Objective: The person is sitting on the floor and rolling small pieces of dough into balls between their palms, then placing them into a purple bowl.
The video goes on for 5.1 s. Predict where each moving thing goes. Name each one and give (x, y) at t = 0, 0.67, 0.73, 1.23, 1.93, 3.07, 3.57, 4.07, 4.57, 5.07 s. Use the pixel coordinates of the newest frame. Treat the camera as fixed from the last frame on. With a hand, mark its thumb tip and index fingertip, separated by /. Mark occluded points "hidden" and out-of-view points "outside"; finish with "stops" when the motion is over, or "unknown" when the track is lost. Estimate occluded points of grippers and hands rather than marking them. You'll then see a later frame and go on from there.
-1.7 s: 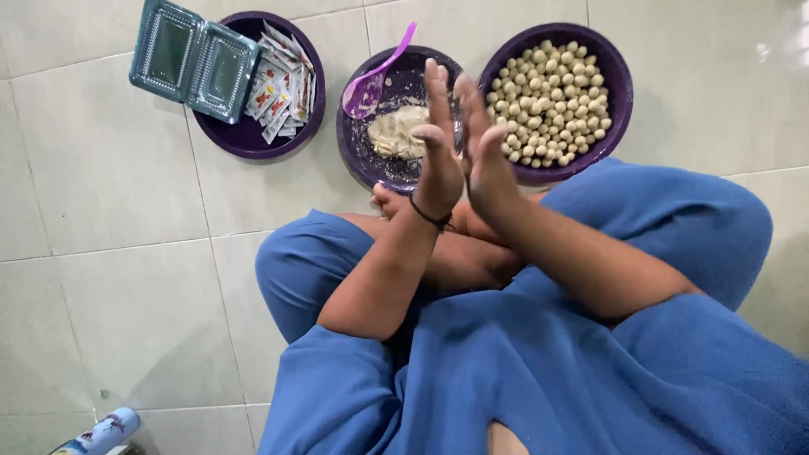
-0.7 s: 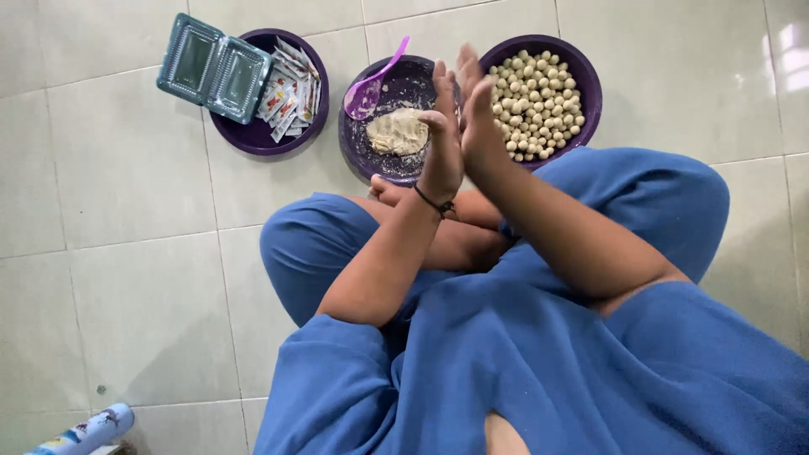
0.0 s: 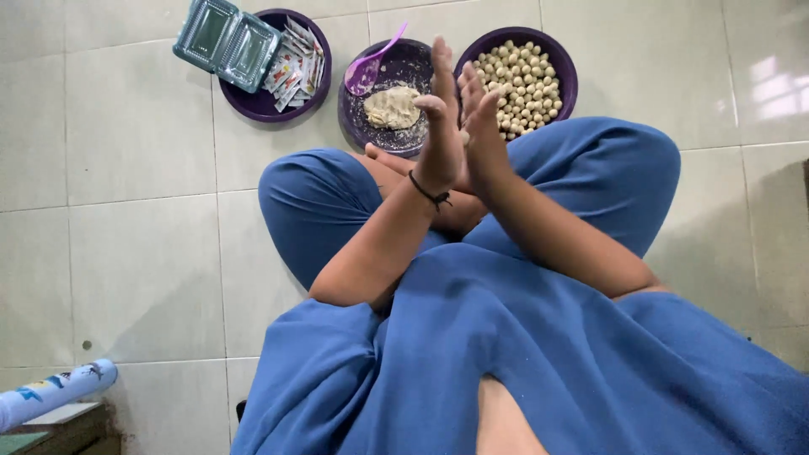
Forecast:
small dough ball: (463, 138) hidden hidden hidden hidden hidden hidden (437, 161) hidden hidden
left hand: (421, 108)/(440, 42) (428, 131)/(449, 68) (428, 137)/(454, 74) (366, 181)/(443, 92) (393, 128)/(420, 67) (415, 145)/(429, 113) (422, 136)/(433, 105) (398, 148)/(417, 110) (395, 145)/(413, 106) (405, 134)/(410, 102)
right hand: (504, 91)/(469, 60) (519, 85)/(478, 46) (527, 71)/(484, 31) (503, 92)/(473, 45) (475, 128)/(435, 91) (463, 121)/(437, 72) (462, 125)/(439, 79) (463, 134)/(445, 86) (459, 142)/(441, 101) (455, 138)/(438, 103)

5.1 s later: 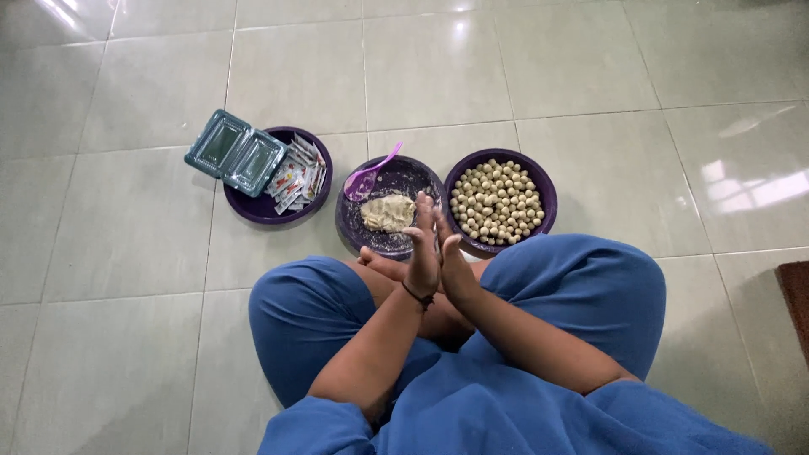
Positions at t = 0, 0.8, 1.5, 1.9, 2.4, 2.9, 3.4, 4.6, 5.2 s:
left hand: (416, 226)/(420, 196) (400, 230)/(416, 196) (438, 263)/(442, 206) (397, 256)/(423, 202) (390, 247)/(420, 202) (399, 245)/(439, 205) (424, 236)/(442, 199) (418, 235)/(442, 192) (434, 240)/(450, 201)
right hand: (464, 233)/(446, 200) (458, 234)/(440, 210) (480, 207)/(462, 182) (465, 232)/(449, 208) (476, 234)/(455, 201) (468, 236)/(450, 202) (469, 232)/(449, 209) (455, 251)/(447, 217) (460, 243)/(448, 209)

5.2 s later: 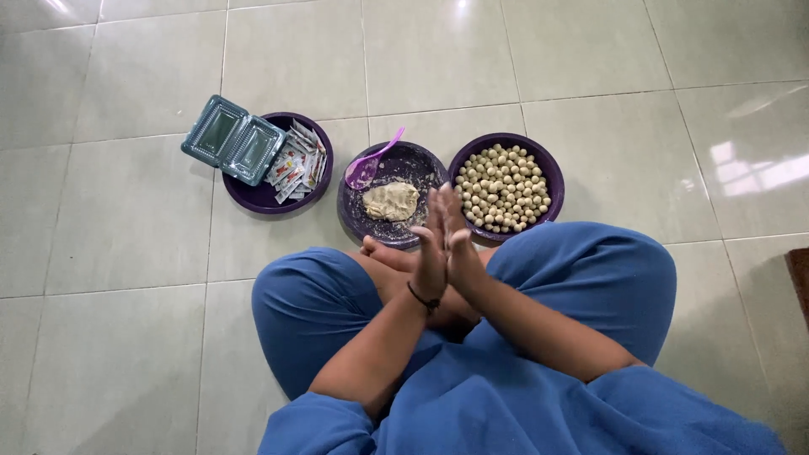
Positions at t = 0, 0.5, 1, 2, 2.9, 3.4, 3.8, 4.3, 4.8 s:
left hand: (435, 227)/(451, 187) (416, 232)/(435, 194) (432, 224)/(451, 181) (441, 228)/(456, 183) (420, 223)/(447, 184) (410, 234)/(437, 198) (446, 220)/(462, 180) (436, 224)/(455, 185) (420, 233)/(447, 186)
right hand: (461, 230)/(449, 194) (471, 215)/(455, 183) (479, 211)/(463, 184) (462, 234)/(452, 207) (481, 218)/(464, 179) (471, 220)/(460, 188) (475, 214)/(465, 182) (459, 228)/(453, 195) (438, 215)/(439, 181)

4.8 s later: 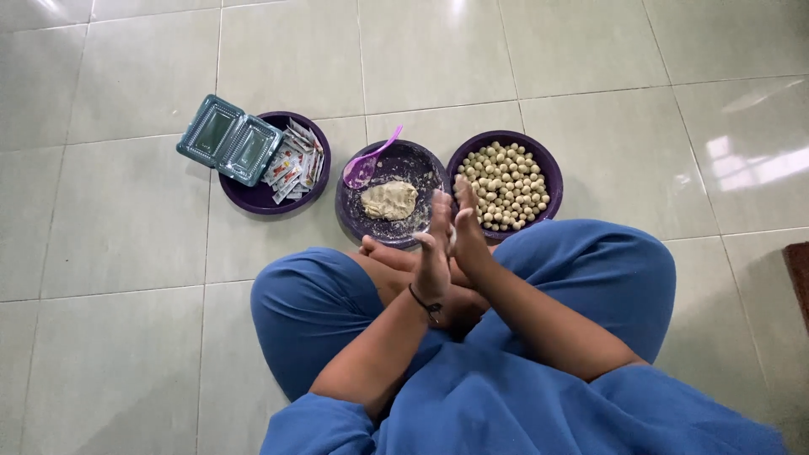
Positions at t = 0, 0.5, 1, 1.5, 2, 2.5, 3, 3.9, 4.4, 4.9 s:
left hand: (419, 228)/(444, 181) (400, 232)/(435, 194) (434, 216)/(456, 175) (418, 243)/(441, 197) (412, 224)/(429, 184) (410, 225)/(433, 183) (438, 222)/(444, 184) (433, 216)/(443, 178) (410, 227)/(430, 181) (457, 207)/(450, 169)
right hand: (436, 210)/(436, 176) (457, 224)/(450, 190) (458, 225)/(447, 196) (456, 234)/(444, 202) (451, 221)/(445, 191) (428, 217)/(423, 182) (457, 226)/(448, 193) (468, 206)/(455, 172) (460, 221)/(443, 178) (448, 217)/(444, 187)

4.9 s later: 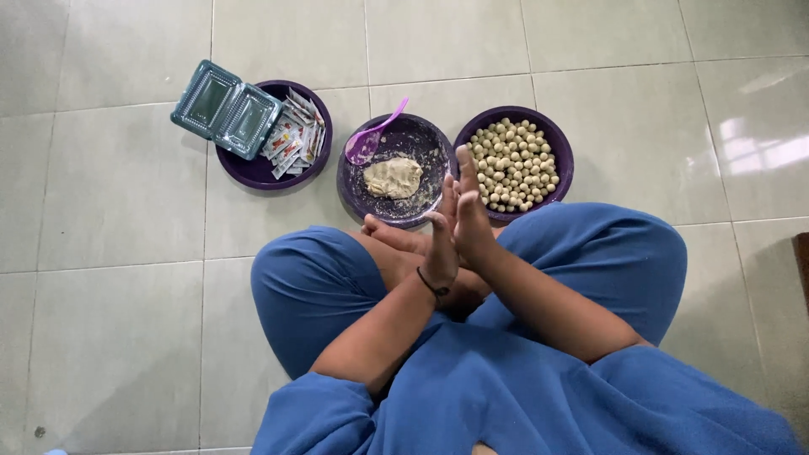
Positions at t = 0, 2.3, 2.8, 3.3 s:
left hand: (470, 193)/(463, 150) (430, 201)/(454, 153) (442, 189)/(459, 150) (471, 194)/(460, 156)
right hand: (458, 201)/(453, 169) (471, 194)/(458, 150) (429, 203)/(441, 158) (437, 203)/(434, 156)

